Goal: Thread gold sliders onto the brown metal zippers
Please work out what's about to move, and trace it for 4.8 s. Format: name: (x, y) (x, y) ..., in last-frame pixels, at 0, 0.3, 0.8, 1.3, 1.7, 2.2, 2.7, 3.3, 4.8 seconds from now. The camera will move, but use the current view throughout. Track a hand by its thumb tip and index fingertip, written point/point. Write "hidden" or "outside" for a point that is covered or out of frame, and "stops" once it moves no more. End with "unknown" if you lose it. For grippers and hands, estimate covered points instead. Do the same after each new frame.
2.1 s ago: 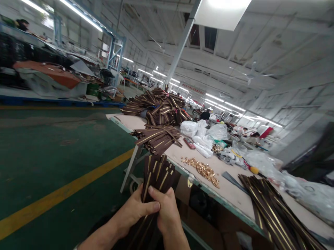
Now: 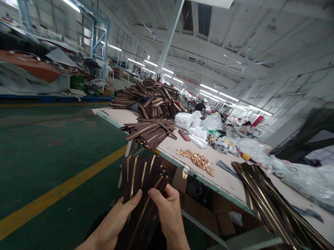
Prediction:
bundle of brown zippers: (140, 205) (141, 207) (144, 211) (145, 213) (141, 213) (141, 215) (137, 206) (141, 202) (129, 216)
left hand: (147, 191)/(148, 193) (145, 191)/(149, 195) (150, 200)/(149, 199) (154, 200)/(152, 201) (143, 184)/(146, 187) (146, 184)/(149, 186) (148, 189)/(148, 201) (154, 206)/(149, 210) (147, 203)/(149, 196)
right hand: (149, 188)/(147, 186) (150, 192)/(151, 186) (157, 189)/(158, 179) (159, 190)/(157, 185) (160, 192)/(159, 185) (151, 215)/(146, 201) (142, 188)/(140, 187) (147, 186)/(149, 176) (147, 196)/(155, 153)

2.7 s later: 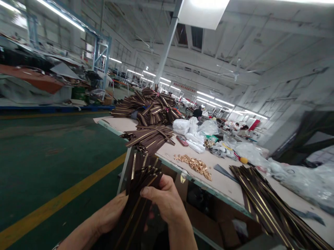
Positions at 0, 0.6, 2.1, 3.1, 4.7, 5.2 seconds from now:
bundle of brown zippers: (137, 207) (141, 203) (129, 217) (160, 165) hidden hidden
left hand: (147, 192)/(147, 203) (153, 207)/(148, 211) (146, 204)/(148, 198) (182, 147)/(186, 142) unknown
right hand: (141, 188)/(139, 188) (146, 187)/(148, 179) (146, 196)/(153, 157) (143, 197)/(146, 177) unknown

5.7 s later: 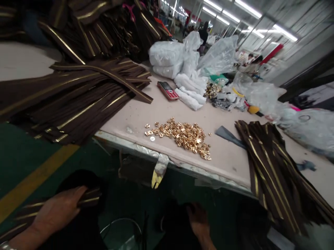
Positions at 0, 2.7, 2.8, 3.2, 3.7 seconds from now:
bundle of brown zippers: (55, 210) (126, 170) (127, 171) (127, 176) (129, 181)
left hand: (73, 201)/(86, 192) (144, 170)/(139, 180) (146, 173)/(139, 180) (144, 168)/(147, 166) (148, 174)/(150, 171)
right hand: (189, 205)/(189, 204) (177, 113)/(172, 113) (170, 115)/(165, 113) (158, 134)/(153, 126) (168, 147)/(164, 135)

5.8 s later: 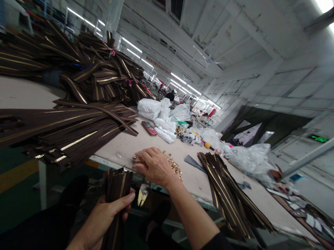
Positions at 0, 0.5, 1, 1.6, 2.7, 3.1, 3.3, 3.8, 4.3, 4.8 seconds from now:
bundle of brown zippers: hidden (116, 211) (115, 212) (112, 216) (112, 224) (108, 227) (108, 229) (110, 236) (115, 235) (115, 234)
gold zipper slider: hidden hidden hidden (170, 176) (148, 197) (138, 209) (139, 202) hidden hidden hidden
right hand: (132, 166)/(135, 156) (170, 147)/(168, 144) (165, 166)/(164, 155) (171, 175)/(169, 175) (153, 200)/(148, 198) (138, 211)/(135, 217) (138, 208)/(136, 215) (137, 212)/(139, 204) (127, 222)/(136, 215) (142, 213)/(142, 213)

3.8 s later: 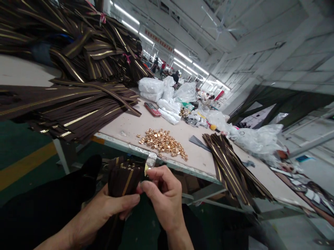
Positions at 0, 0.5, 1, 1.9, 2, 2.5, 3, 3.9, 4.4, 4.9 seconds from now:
bundle of brown zippers: (120, 198) (124, 197) (124, 196) (123, 192) (123, 193) (121, 184) (123, 185) (126, 183) (128, 186) (126, 187)
brown zipper with gold teeth: hidden hidden (136, 208) (141, 208) (139, 209) (137, 205) (138, 202) (138, 199) (144, 189) (145, 188)
left hand: (143, 192)/(139, 195) (152, 199)/(144, 196) (148, 194)/(140, 192) (147, 180)/(134, 194) (146, 180)/(132, 197) (147, 170)/(136, 185) (147, 174)/(140, 184) (150, 169)/(140, 182) (152, 165)/(141, 175) (151, 172)/(144, 183)
right hand: (143, 180)/(145, 174) (135, 188)/(143, 183) (147, 181)/(148, 181) (150, 186)/(146, 188) (147, 184)/(145, 186) (157, 175)/(153, 188) (150, 177)/(152, 187) (151, 166)/(151, 178) (156, 151)/(154, 157) (159, 153)/(155, 156)

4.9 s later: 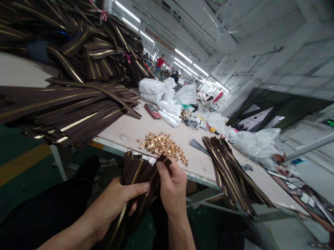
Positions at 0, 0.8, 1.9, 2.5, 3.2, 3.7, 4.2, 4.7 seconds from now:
bundle of brown zippers: (127, 197) (119, 199) (126, 202) (122, 204) (119, 204) (122, 198) stops
brown zipper with gold teeth: (146, 198) (162, 190) (165, 197) (161, 204) (156, 213) (144, 228) (143, 225) (145, 224)
brown zipper with gold teeth: hidden hidden (143, 190) (138, 213) (139, 215) (138, 211) (139, 209) (140, 208)
left hand: (153, 180)/(145, 191) (143, 180)/(139, 193) (148, 198)/(144, 191) (150, 187)/(133, 206) (147, 183)/(135, 199) (150, 184)/(145, 190) (153, 181)/(147, 188) (151, 181)/(146, 187)
right hand: (161, 160)/(157, 162) (162, 165)/(160, 168) (149, 183)/(150, 189) (149, 194)/(147, 196) (153, 187)/(149, 194) (151, 188)/(153, 195) (151, 187)/(155, 190) (152, 184)/(157, 185)

